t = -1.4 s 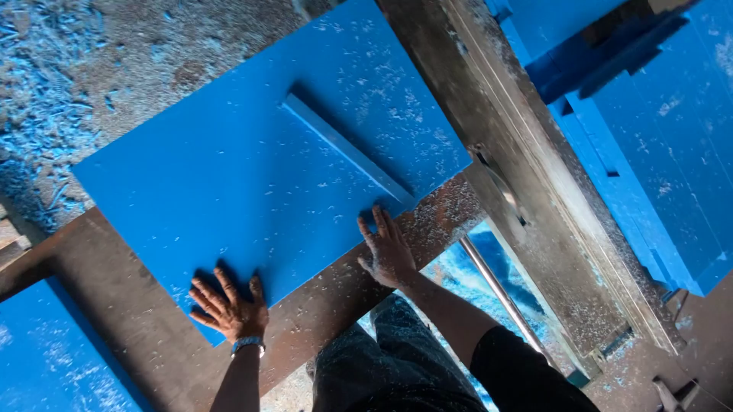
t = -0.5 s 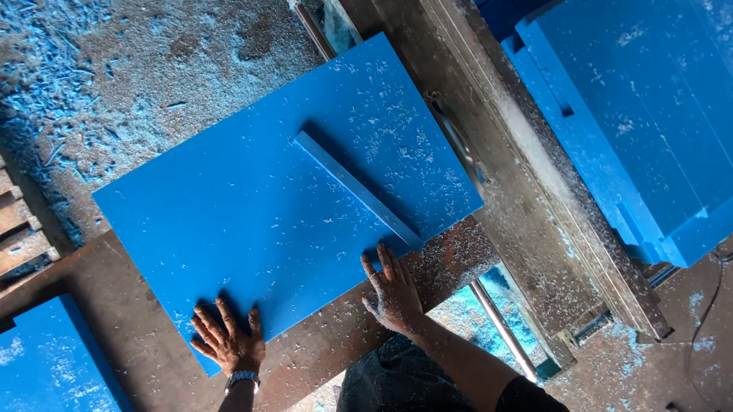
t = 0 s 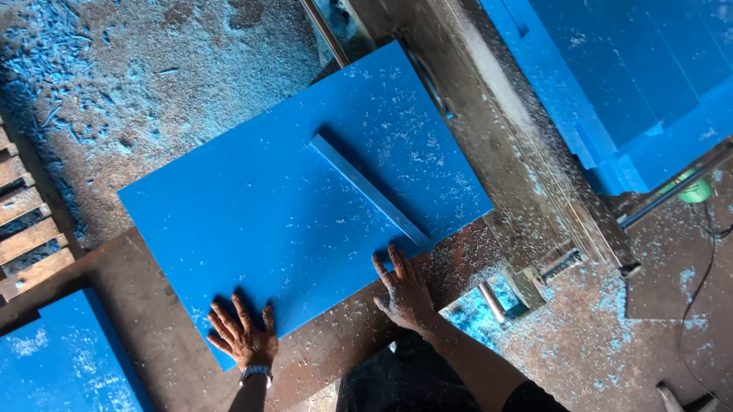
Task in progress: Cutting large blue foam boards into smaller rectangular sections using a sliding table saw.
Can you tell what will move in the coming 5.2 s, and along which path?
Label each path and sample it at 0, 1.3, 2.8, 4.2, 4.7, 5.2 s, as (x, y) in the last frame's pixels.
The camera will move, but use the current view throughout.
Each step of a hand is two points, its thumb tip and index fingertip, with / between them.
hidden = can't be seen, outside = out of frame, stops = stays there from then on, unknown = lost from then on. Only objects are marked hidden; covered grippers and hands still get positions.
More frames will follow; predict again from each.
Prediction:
large blue foam board: (307, 206) (303, 217) (342, 189) (367, 165) (365, 168) (361, 168)
narrow blue push stick: (370, 190) (370, 190) (370, 190) (418, 159) (557, 236) (601, 236)
left hand: (269, 308)/(230, 296) (267, 302)/(236, 288) (244, 259)/(216, 265) (384, 265)/(349, 222) (397, 265)/(367, 229) (404, 263)/(366, 230)
right hand: (375, 298)/(375, 258) (450, 101)/(455, 96) (496, 193)/(497, 213) (454, 212)/(466, 200) (586, 293)/(597, 298) (626, 295)/(642, 304)

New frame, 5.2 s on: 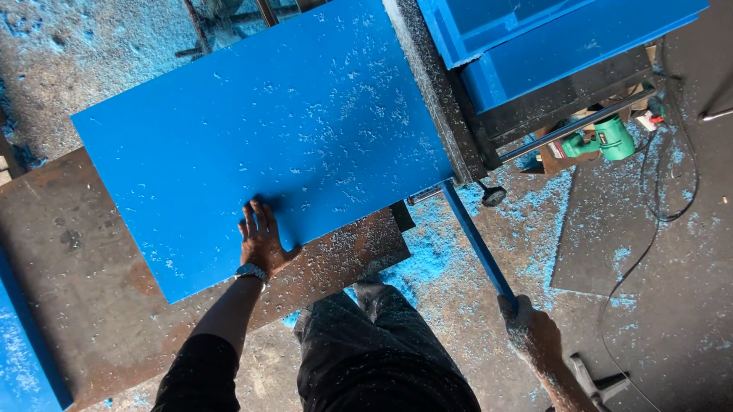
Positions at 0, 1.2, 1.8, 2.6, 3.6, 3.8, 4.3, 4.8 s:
narrow blue push stick: (480, 246) (479, 242) (479, 244) (482, 254) (485, 260) (480, 261) (483, 258) (488, 258)

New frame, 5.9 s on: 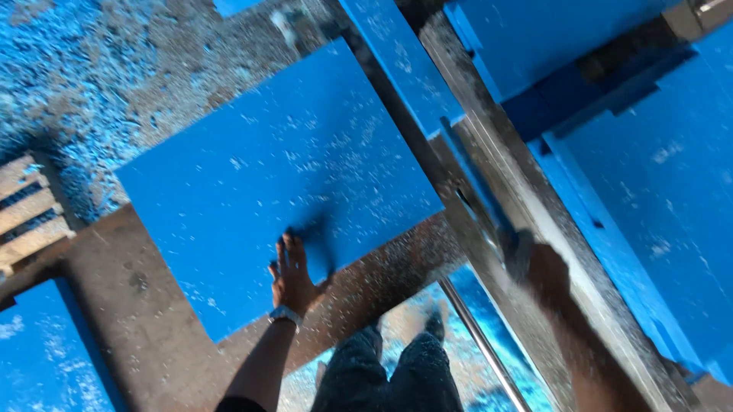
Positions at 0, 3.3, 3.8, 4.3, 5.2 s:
large blue foam board: (281, 189) (284, 175) (224, 198) (238, 186) (260, 187)
narrow blue push stick: (479, 185) (308, 201) stops
rectangular blue foam strip: (401, 59) outside outside hidden hidden
left hand: (334, 275)/(296, 236) outside (206, 306)/(175, 283) (238, 294)/(210, 272) (244, 292)/(214, 269)
right hand: (508, 249)/(509, 259) (306, 296)/(322, 295) (278, 305)/(282, 286) (337, 263)/(343, 255) (356, 269)/(361, 232)

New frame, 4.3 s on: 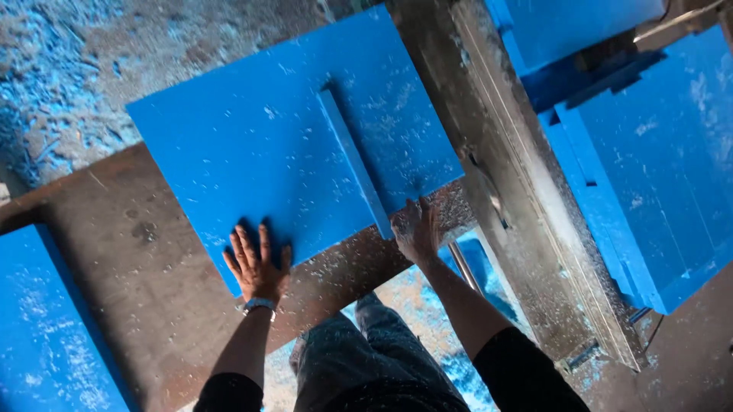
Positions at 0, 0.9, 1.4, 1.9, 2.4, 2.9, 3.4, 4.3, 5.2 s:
large blue foam board: (300, 145) (313, 151) (313, 154) (313, 153) (308, 164) (298, 174) (311, 155) (360, 141) (372, 127)
narrow blue push stick: (355, 164) (355, 164) (355, 164) (355, 164) (355, 164) (355, 164) (355, 164) (355, 164) (412, 142)
left hand: (289, 255)/(264, 231) (293, 254)/(263, 230) (293, 255)/(264, 230) (294, 255)/(264, 230) (237, 231)/(198, 234) (234, 234)/(190, 234) (215, 201)/(182, 213) (278, 173)/(241, 177) (323, 179)/(278, 168)
right hand: (390, 226)/(395, 219) (400, 235)/(410, 199) (401, 238)/(409, 202) (406, 238)/(409, 200) (420, 195)/(425, 177) (431, 75)/(450, 52) (452, 178)/(471, 188) (492, 165)/(495, 184) (427, 194)/(448, 174)

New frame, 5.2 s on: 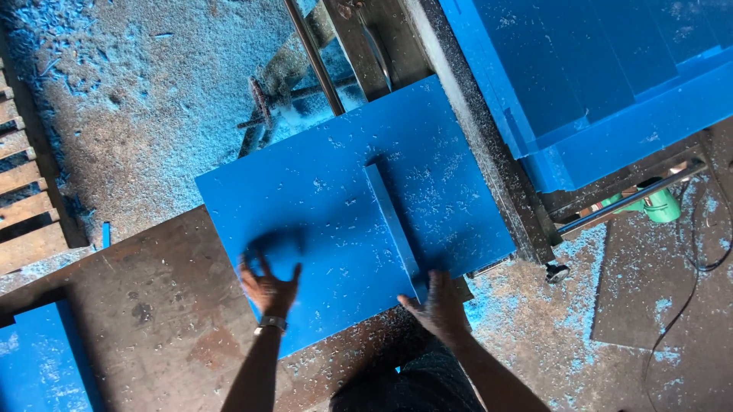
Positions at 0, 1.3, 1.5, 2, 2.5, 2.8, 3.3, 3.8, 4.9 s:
narrow blue push stick: (396, 235) (557, 325) (558, 324) (554, 322) (549, 316) (548, 315) (551, 316) stops
left hand: (302, 266)/(259, 252) (388, 308)/(354, 279) stops
right hand: (405, 295)/(432, 274) (592, 391)/(608, 405) (592, 388)/(609, 402) (584, 385)/(601, 399) (579, 377)/(595, 390) (581, 377)/(601, 390) (583, 377)/(601, 392) (586, 383)/(602, 397) (586, 385)/(600, 396)

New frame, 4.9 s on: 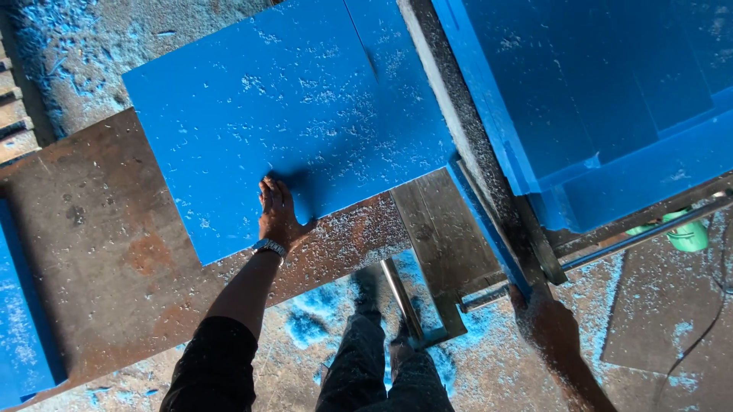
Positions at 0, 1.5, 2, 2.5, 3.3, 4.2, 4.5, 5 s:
large blue foam board: (292, 118) (270, 124) (270, 129) (263, 129) (271, 128) stops
narrow blue push stick: (490, 232) (485, 236) (489, 206) (375, 170) (289, 175) stops
rectangular blue foam strip: hidden (396, 72) (399, 56) (393, 10) (388, 12) (57, 213) (2, 302) outside
left hand: (317, 219)/(280, 184) (314, 217)/(277, 183) (313, 225)/(276, 185) (306, 220)/(270, 182) (285, 196)/(256, 171) (144, 236)/(57, 233) (61, 310)/outside (27, 317)/outside
right hand: (514, 292)/(531, 306) (509, 293)/(528, 307) (505, 261)/(532, 277) (405, 237)/(413, 240) (367, 31)/outside (59, 226)/(110, 169) (16, 308)/(66, 243) (100, 295)/(124, 275)

